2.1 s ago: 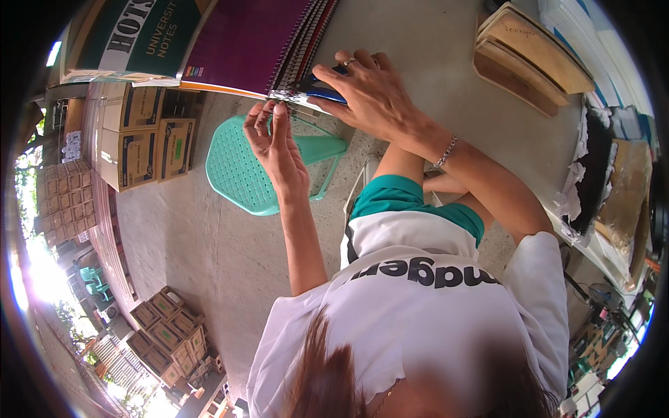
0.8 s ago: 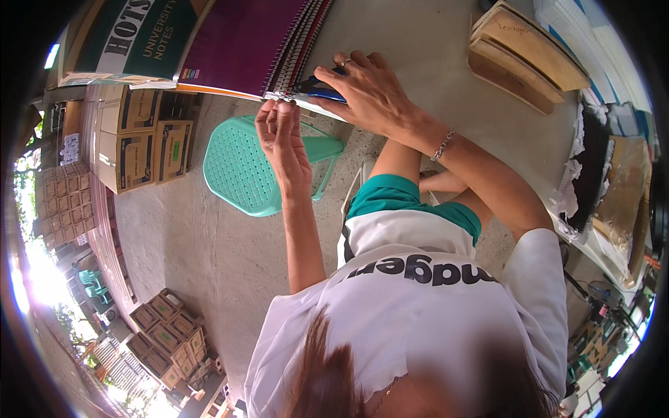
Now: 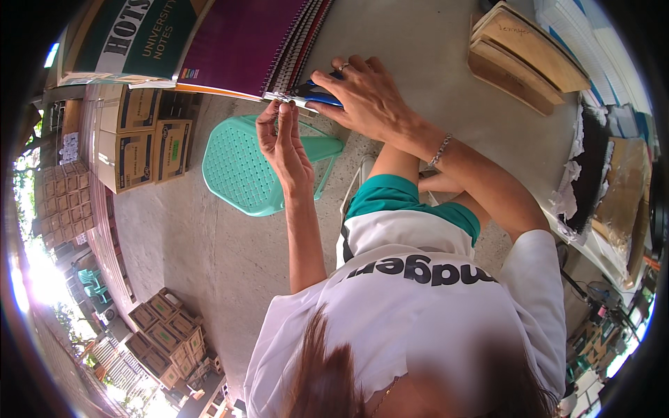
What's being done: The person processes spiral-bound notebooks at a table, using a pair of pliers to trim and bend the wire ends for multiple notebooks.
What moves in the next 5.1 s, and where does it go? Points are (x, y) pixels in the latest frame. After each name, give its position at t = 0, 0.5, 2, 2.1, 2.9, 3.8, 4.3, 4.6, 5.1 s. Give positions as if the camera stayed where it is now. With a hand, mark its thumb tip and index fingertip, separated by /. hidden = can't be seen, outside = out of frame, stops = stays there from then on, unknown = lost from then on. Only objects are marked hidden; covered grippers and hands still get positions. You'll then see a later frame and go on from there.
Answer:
blue-handled pliers: (316, 91) (313, 93) (324, 91) (324, 91) (313, 95) (427, 66) stops
plastic-lined cardboard box: (625, 193) (625, 193) (625, 193) (625, 193) (625, 193) (625, 193) (621, 199) (622, 200) (651, 239)
black spiral wire offcuts: hidden hidden (290, 121) (291, 121) (282, 122) (264, 146) (281, 153) (291, 147) (303, 147)
left hand: (285, 111)/(278, 105) (279, 111)/(277, 107) (279, 115)/(280, 108) (280, 115)/(281, 107) (291, 111)/(285, 101) (249, 143)/(262, 137) (261, 145)/(273, 150) (273, 135)/(285, 141) (287, 136)/(304, 143)
right hand: (315, 105)/(318, 77) (314, 104)/(320, 82) (327, 102)/(332, 79) (327, 102)/(332, 79) (319, 105)/(328, 86) (610, 114)/(635, 116) (630, 259)/(617, 256) (622, 252)/(616, 240) (633, 302)/(635, 290)

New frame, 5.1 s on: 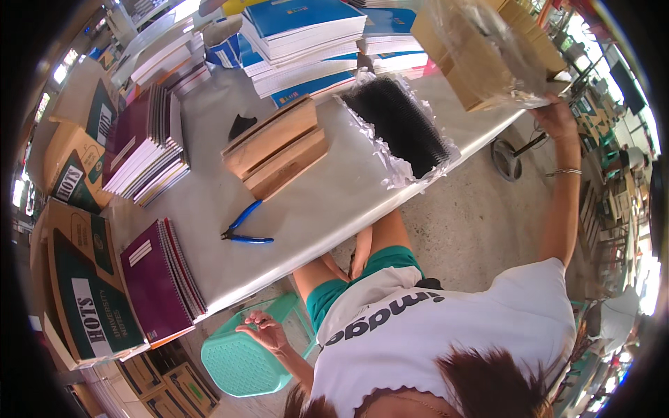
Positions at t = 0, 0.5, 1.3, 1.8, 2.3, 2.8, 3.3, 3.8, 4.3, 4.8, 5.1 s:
blue-handled pliers: (240, 229) (240, 229) (240, 229) (240, 229) (240, 229) (240, 229) (220, 278) (211, 311) (212, 312) (212, 313) (215, 304)
plastic-lined cardboard box: (489, 52) outside (235, 404) (233, 367) stops
black spiral wire offcuts: (251, 326) (263, 325) (267, 399) outside (235, 370) hidden hidden hidden hidden hidden hidden
left hand: (237, 328)/(248, 323) (243, 331)/(253, 326) outside outside (231, 359)/(234, 364) (187, 349)/(188, 337) (177, 327)/(186, 316) stops
right hand: (544, 90)/(534, 86) (492, 28)/(475, 18) (206, 366)/(199, 359) (203, 336)/(194, 331) (225, 333)/(230, 323) (244, 243)/(234, 220) (237, 290)/(221, 268) (226, 316)/(209, 299) (225, 317)/(212, 302) (222, 319)/(214, 304) (224, 312)/(212, 295)

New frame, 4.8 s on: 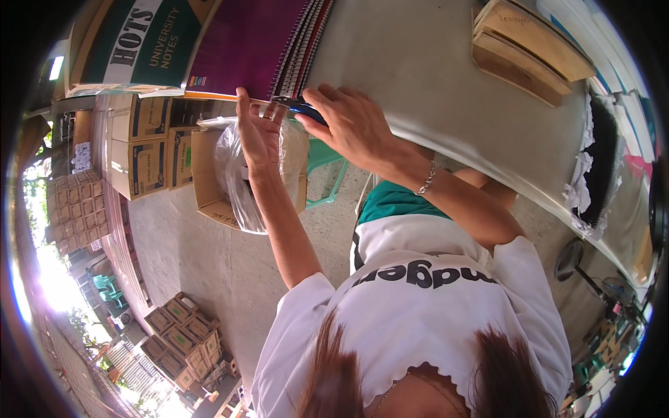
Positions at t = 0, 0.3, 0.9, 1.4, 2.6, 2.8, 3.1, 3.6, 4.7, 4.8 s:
blue-handled pliers: (300, 107) (315, 101) (302, 99) (321, 97) (312, 98) (324, 96) (322, 100) (326, 98) (412, 36) (437, 40)
right hand: (304, 122)/(311, 99) (316, 117)/(322, 88) (308, 114)/(320, 100) (322, 111)/(327, 83) (312, 109)/(323, 93) (323, 109)/(332, 85) (320, 112)/(326, 91) (328, 110)/(334, 87) (383, 35)/(407, 18) (361, 1)/outside

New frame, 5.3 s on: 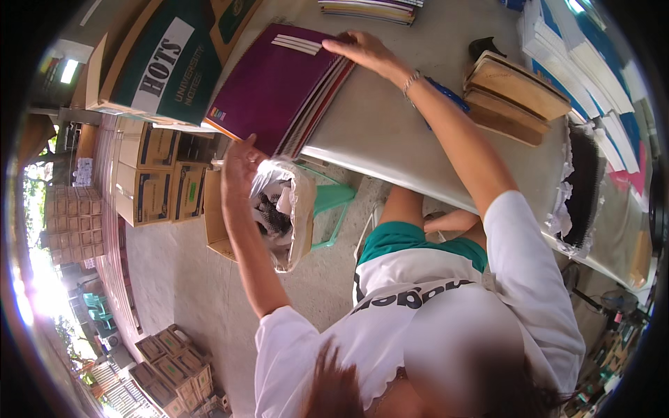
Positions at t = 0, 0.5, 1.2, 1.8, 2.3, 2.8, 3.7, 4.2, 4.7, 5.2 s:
blue-handled pliers: (439, 96) (439, 96) (439, 96) (424, 94) (430, 128) (449, 131) (344, 149) (336, 149) (337, 150) (336, 158)
stack of spiral notebooks with purple cover: (278, 91) (302, 103) (325, 88) (325, 88) (325, 88) (303, 84) (295, 102) stops
black spiral wire offcuts: hidden (399, 82) (366, 169) (366, 169) (366, 169) (366, 169) (366, 169) (317, 179) (313, 185) (309, 187)
left hand: (251, 135)/(252, 128) (238, 74)/(247, 75) (342, 84)/(354, 67) (234, 137)/(223, 150) (271, 96)/(244, 80) (326, 120)/(349, 98) (304, 163)/(294, 153) (302, 164)/(297, 155) (289, 171)/(288, 162) (309, 168)/(299, 162)
right hand: (324, 48)/(337, 47) (318, 193)/(338, 148) (391, 112)/(386, 103) (417, 109)/(434, 84) (420, 131)/(424, 126) (439, 136)/(442, 127) (337, 164)/(342, 134) (332, 161)/(333, 134) (336, 162)/(339, 135) (334, 170)/(335, 143)

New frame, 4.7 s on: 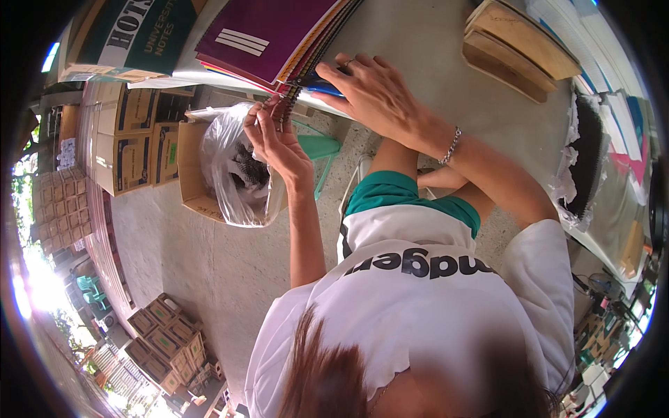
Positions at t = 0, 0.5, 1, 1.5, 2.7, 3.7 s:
black spiral wire offcuts: (282, 110) (278, 114) (286, 114) (281, 120) (291, 120) (301, 125)
left hand: (263, 111)/(262, 102) (286, 107)/(275, 102) (269, 114)/(268, 108) (292, 111)/(284, 103) (293, 110)/(285, 102) (286, 113)/(286, 105)
right hand: (317, 99)/(321, 70) (315, 109)/(316, 80) (324, 104)/(331, 81) (318, 109)/(321, 82) (320, 105)/(327, 85) (321, 109)/(317, 84)

